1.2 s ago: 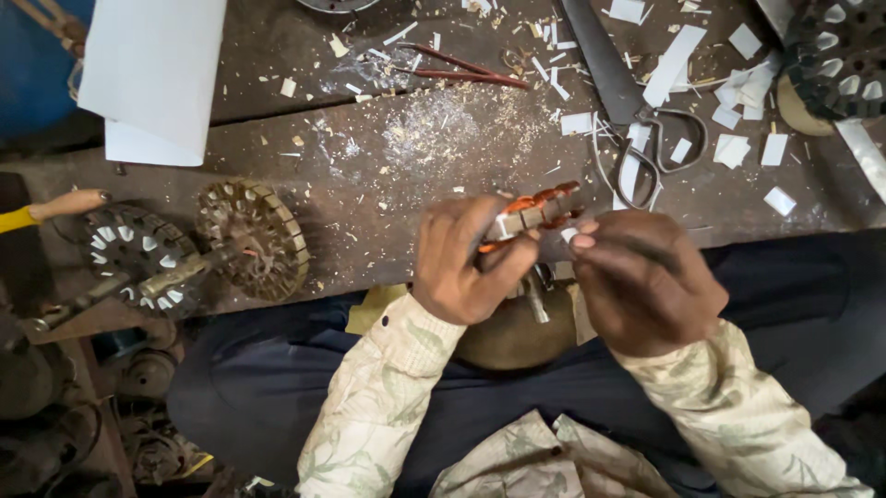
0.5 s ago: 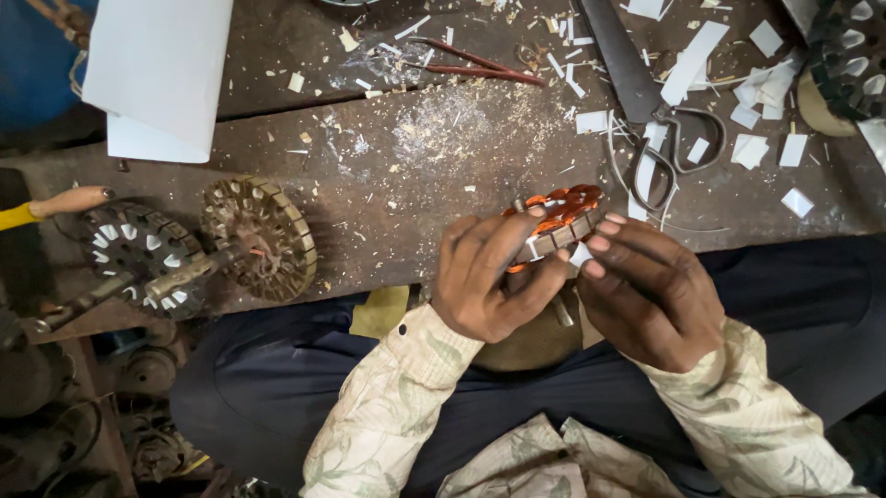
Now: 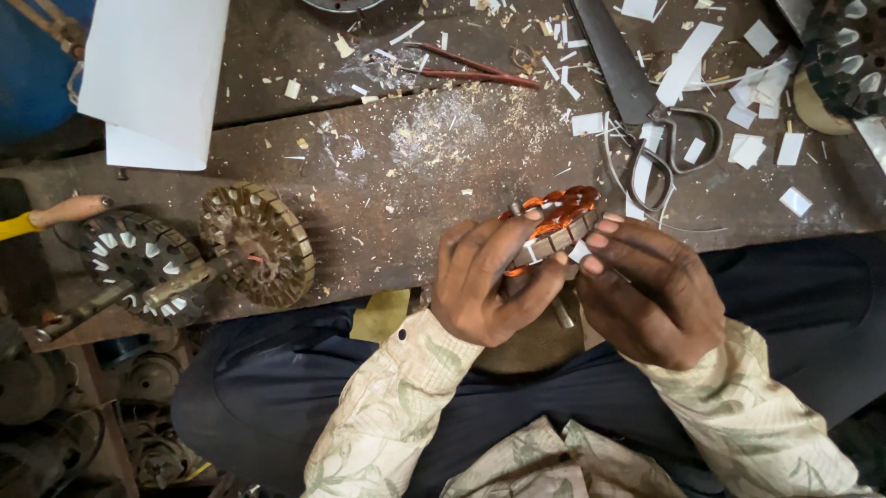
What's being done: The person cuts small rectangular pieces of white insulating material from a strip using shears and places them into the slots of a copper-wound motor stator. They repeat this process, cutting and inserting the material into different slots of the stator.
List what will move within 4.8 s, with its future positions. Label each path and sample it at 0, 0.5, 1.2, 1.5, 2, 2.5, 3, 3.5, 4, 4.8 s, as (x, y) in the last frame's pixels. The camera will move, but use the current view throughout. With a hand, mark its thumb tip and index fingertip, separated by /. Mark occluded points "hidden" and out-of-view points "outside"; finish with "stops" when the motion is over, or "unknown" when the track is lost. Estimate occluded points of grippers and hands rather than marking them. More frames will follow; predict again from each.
copper-wound motor stator: (548, 230) (551, 228) (550, 228) (550, 226) (549, 223) (550, 223) (552, 226) (564, 224) (563, 217) (471, 161)
small white insulation piece: (579, 252) (584, 256) (580, 249) (581, 242) (583, 240) (586, 239) (585, 235) (596, 240) (599, 229) (648, 202)
left hand: (551, 257)/(564, 260) (552, 259)/(565, 263) (554, 257)/(568, 262) (553, 257)/(570, 256) (558, 259)/(574, 255) (556, 258)/(573, 249) (550, 258)/(568, 248) (552, 258)/(555, 257) (559, 257)/(552, 254) (447, 133)/(415, 98)
right hand: (581, 266)/(591, 261) (578, 264)/(597, 262) (580, 263)/(590, 249) (583, 263)/(594, 242) (585, 260)/(595, 240) (595, 258)/(599, 241) (591, 254)/(593, 240) (599, 256)/(602, 245) (602, 248)/(604, 237) (650, 209)/(665, 199)

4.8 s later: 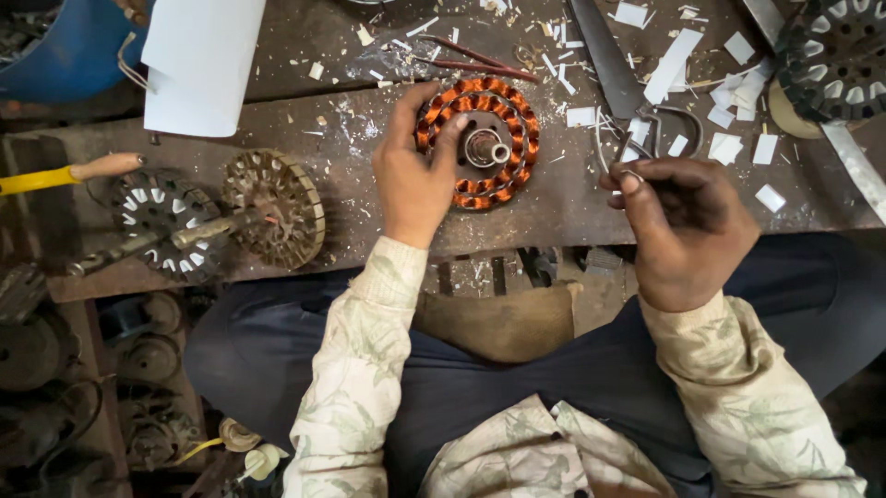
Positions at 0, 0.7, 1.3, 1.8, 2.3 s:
small white insulation piece: (630, 176) (557, 224) (575, 240) (590, 205) (612, 163)
large metal shears: (626, 98) (626, 98) (624, 95) (708, 226) (621, 245)
left hand: (458, 116)/(432, 85) (546, 241)/(538, 198) (563, 242)/(567, 229) (573, 214)/(572, 202) (598, 178)/(593, 161)
right hand: (631, 181)/(644, 173) (577, 244)/(572, 227) (637, 158)/(656, 105) (695, 288)/(660, 236) (607, 338)/(587, 252)

